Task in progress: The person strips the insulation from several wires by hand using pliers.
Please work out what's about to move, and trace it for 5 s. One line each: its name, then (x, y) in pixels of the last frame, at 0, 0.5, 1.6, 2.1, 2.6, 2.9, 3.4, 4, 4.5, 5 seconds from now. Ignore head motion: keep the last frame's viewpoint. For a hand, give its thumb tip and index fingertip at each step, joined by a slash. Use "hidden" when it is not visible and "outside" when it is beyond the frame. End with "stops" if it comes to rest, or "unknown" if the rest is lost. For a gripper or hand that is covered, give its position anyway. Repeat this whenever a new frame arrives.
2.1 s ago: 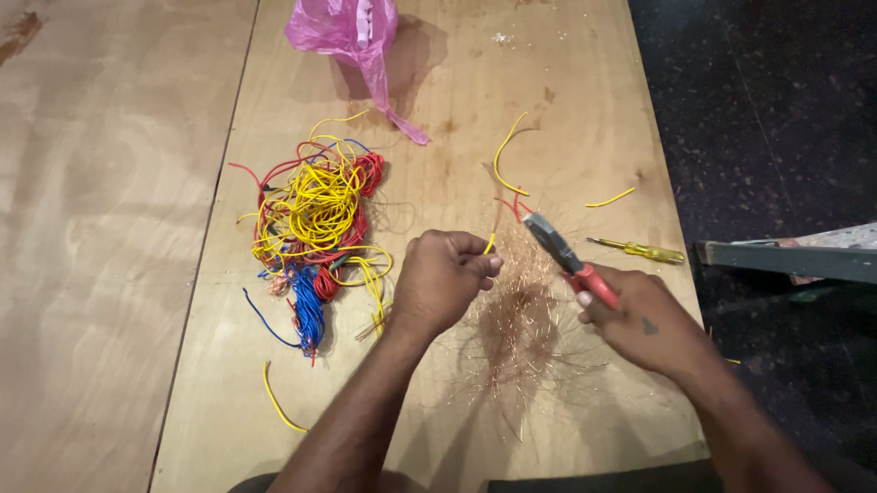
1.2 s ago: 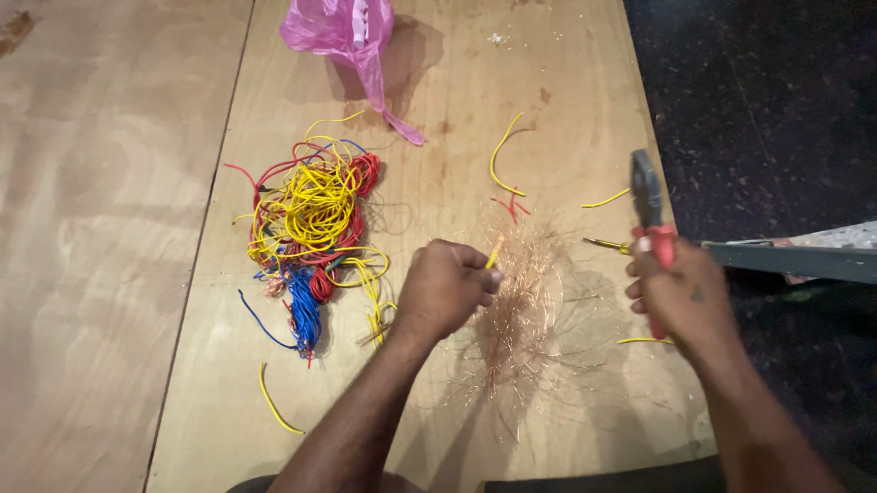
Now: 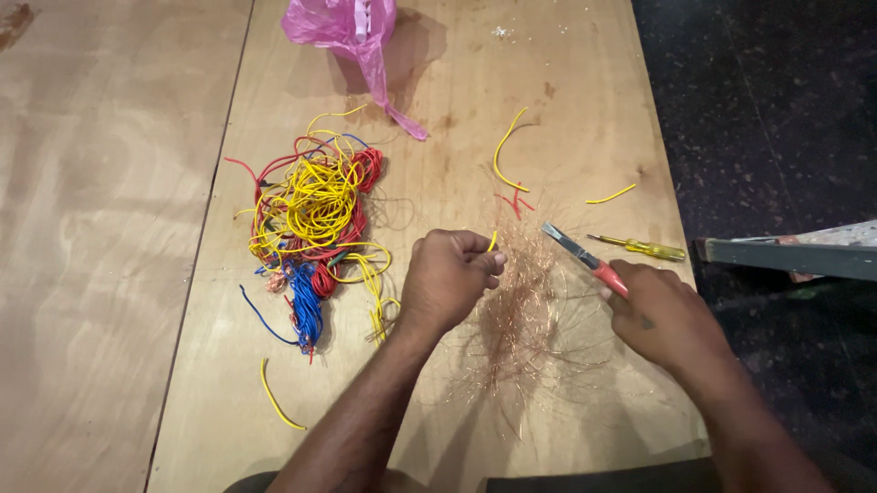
red-handled pliers: (598, 267) (567, 272) (604, 270) (588, 271) (612, 250) (578, 267) (576, 271) (697, 224) (638, 268) (582, 265)
yellow wire with bare copper end: (492, 244) (504, 247) (448, 223) (493, 241) (497, 245) (500, 247) (513, 247) (494, 274) (430, 218) (480, 237)
left hand: (499, 256)/(495, 255) (510, 262)/(504, 261) (459, 232)/(459, 236) (501, 256)/(497, 255) (505, 259)/(502, 259) (508, 261)/(504, 259) (519, 263)/(520, 271) (500, 289)/(489, 301) (442, 228)/(443, 236) (488, 250)/(483, 250)
right hand: (606, 296)/(612, 288) (572, 296)/(581, 294) (599, 293)/(612, 301) (621, 300)/(602, 286) (618, 281)/(618, 251) (572, 291)/(573, 279) (575, 292)/(593, 301) (678, 229)/(670, 247) (620, 289)/(632, 309) (600, 289)/(601, 286)

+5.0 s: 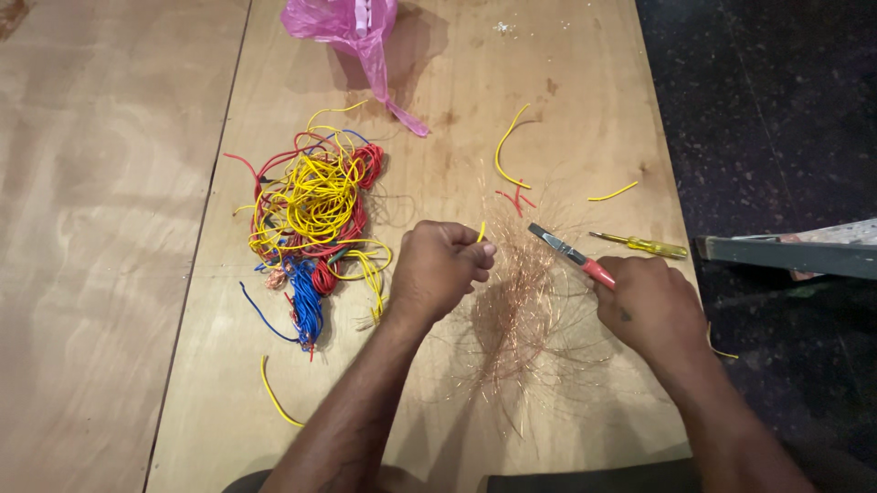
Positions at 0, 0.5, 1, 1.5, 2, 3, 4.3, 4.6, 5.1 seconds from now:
red-handled pliers: (584, 263) (600, 244) (562, 270) (600, 253) (709, 219) (580, 262) (690, 208) (708, 221) (589, 258)
yellow wire with bare copper end: (481, 234) (495, 241) (500, 244) (518, 266) (477, 263) (473, 228) (499, 264) (457, 237) (481, 235)
left hand: (489, 247)/(485, 247) (502, 255)/(498, 258) (507, 261)/(503, 267) (525, 283)/(519, 290) (486, 277)/(471, 273) (483, 241)/(476, 243) (500, 280)/(495, 289) (466, 249)/(460, 259) (490, 248)/(484, 248)
right hand: (601, 287)/(602, 283) (599, 271)/(603, 248) (559, 291)/(556, 285) (588, 261)/(603, 298) (683, 216)/(669, 238) (628, 291)/(598, 266) (670, 236)/(661, 219) (689, 230)/(680, 254) (620, 286)/(619, 278)

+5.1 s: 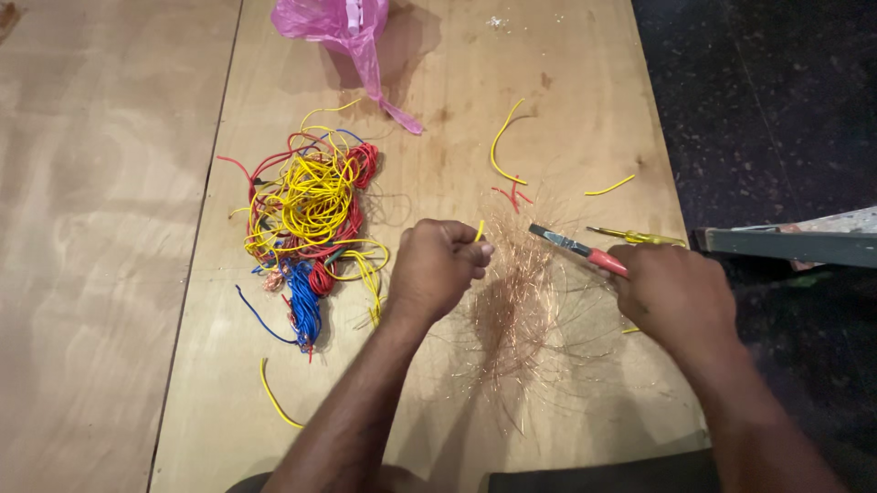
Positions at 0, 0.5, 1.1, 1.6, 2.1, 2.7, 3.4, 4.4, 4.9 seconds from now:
red-handled pliers: (588, 253) (594, 250) (577, 263) (614, 231) (755, 192) (606, 259) (591, 256) (581, 258) (619, 232)
yellow wire with bare copper end: (478, 233) (498, 247) (507, 243) (516, 256) (450, 230) (450, 214) (504, 249) (515, 237) (519, 261)
left hand: (487, 246)/(481, 246) (502, 261)/(499, 264) (512, 260)/(510, 262) (519, 274)/(514, 281) (461, 244)/(455, 257) (459, 225)/(458, 231) (509, 262)/(507, 266) (517, 254)/(514, 263) (522, 277)/(517, 285)
right hand: (619, 282)/(618, 274) (600, 279)/(599, 273) (586, 287)/(598, 288) (611, 256)/(608, 251) (736, 208)/(724, 207) (632, 285)/(618, 269) (623, 297)/(608, 259) (581, 274)/(603, 289) (610, 246)/(629, 265)

